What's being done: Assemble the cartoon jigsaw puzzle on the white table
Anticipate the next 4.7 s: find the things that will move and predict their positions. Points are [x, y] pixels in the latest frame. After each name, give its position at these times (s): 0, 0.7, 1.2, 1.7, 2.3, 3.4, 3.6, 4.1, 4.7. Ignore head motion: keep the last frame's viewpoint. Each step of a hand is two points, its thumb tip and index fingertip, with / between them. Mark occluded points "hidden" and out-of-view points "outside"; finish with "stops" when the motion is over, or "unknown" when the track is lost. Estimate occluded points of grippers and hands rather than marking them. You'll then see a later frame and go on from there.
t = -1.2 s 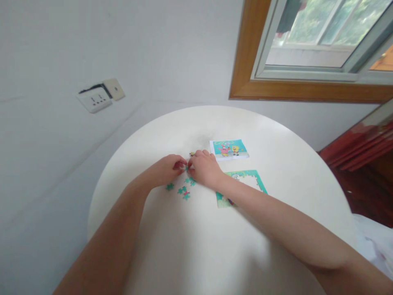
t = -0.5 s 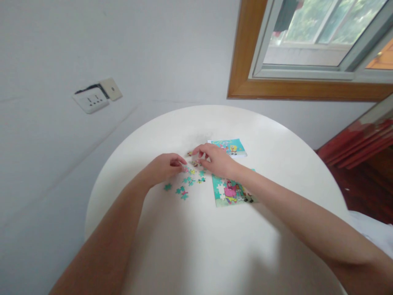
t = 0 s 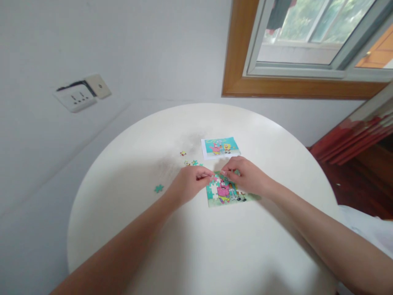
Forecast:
turquoise jigsaw piece: [218, 173] [219, 174] [217, 175] [217, 177] stops
right hand: [224, 173]/[222, 178] [222, 175]/[224, 179] [220, 176]/[223, 178] [219, 179]/[225, 179] [223, 181]/[219, 177] [231, 179]/[221, 180] [231, 178]/[221, 180] [223, 184]/[219, 176] [222, 185]/[218, 178]

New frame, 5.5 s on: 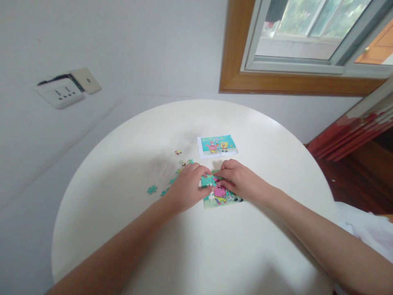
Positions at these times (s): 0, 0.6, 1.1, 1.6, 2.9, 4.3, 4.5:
left hand: [209, 186]/[210, 178] [208, 187]/[210, 178] [208, 185]/[209, 177] [206, 182]/[209, 177] [206, 181]/[209, 177] [202, 176]/[207, 172] [204, 177]/[207, 174]
right hand: [221, 182]/[214, 179] [218, 183]/[220, 183] [219, 184]/[216, 180] [219, 183]/[217, 180] [220, 175]/[214, 177] [215, 187]/[213, 186] [215, 189]/[212, 188]

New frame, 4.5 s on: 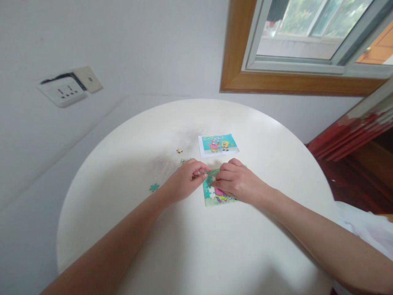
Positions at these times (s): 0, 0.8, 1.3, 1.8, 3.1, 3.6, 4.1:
left hand: [205, 176]/[208, 172] [202, 181]/[208, 178] [206, 182]/[209, 178] [206, 183]/[209, 177] [202, 184]/[210, 178] [202, 184]/[209, 178] [190, 162]/[196, 163]
right hand: [216, 187]/[213, 186] [218, 188]/[214, 187] [225, 182]/[217, 184] [219, 189]/[215, 190] [223, 183]/[213, 187] [225, 183]/[214, 187] [236, 169]/[220, 171]

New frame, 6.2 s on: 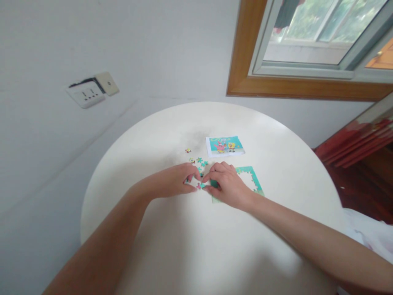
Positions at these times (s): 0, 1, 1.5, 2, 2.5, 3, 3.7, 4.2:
turquoise and pink jigsaw piece: [201, 185] [223, 171] [222, 175] [220, 176] [221, 172] [221, 170] [221, 175] [220, 176]
left hand: [194, 188]/[198, 182] [216, 176]/[218, 176] [217, 181]/[216, 178] [218, 184]/[214, 178] [218, 177]/[216, 180] [217, 169]/[216, 175] [215, 181]/[215, 175] [218, 184]/[216, 175]
right hand: [206, 188]/[204, 183] [225, 170]/[227, 174] [224, 172]/[226, 173] [221, 174]/[224, 175] [222, 172]/[223, 175] [224, 169]/[228, 174] [223, 172]/[225, 174] [222, 174]/[225, 174]

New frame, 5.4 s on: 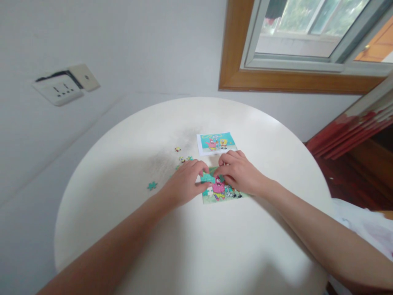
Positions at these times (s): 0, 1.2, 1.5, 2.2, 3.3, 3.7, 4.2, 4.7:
left hand: [208, 184]/[206, 175] [210, 185]/[209, 178] [179, 153]/[184, 149] [175, 160]/[177, 156] [186, 161]/[180, 157] [182, 161]/[181, 158] [159, 160]/[164, 160] [168, 179]/[173, 175]
right hand: [223, 173]/[214, 178] [230, 163]/[220, 168] [239, 154]/[228, 159] [235, 159]/[225, 162] [235, 159]/[225, 162] [235, 159]/[225, 162] [235, 160]/[224, 163] [224, 168]/[214, 166]

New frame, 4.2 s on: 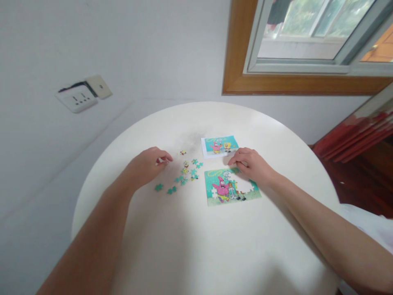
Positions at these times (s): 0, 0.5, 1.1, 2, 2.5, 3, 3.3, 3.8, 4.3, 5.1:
turquoise patterned jigsaw piece: [183, 182] [183, 182] [183, 182] [200, 165] [233, 171] [232, 171] [232, 171] [230, 172] [229, 173] [228, 176]
left hand: [167, 162]/[171, 162] [174, 181]/[179, 177] [170, 180]/[173, 179] [190, 174]/[188, 176] [219, 182]/[224, 178] [226, 190]/[228, 182] [227, 190]/[228, 183] [228, 190]/[228, 183] [227, 190]/[228, 183] [227, 191]/[226, 178]
right hand: [239, 162]/[229, 166] [229, 171]/[219, 169] [189, 181]/[185, 178] [200, 165]/[200, 168] [235, 166]/[236, 170] [233, 170]/[234, 172] [233, 171]/[234, 173] [231, 172]/[233, 172] [230, 173]/[233, 172] [231, 170]/[233, 171]

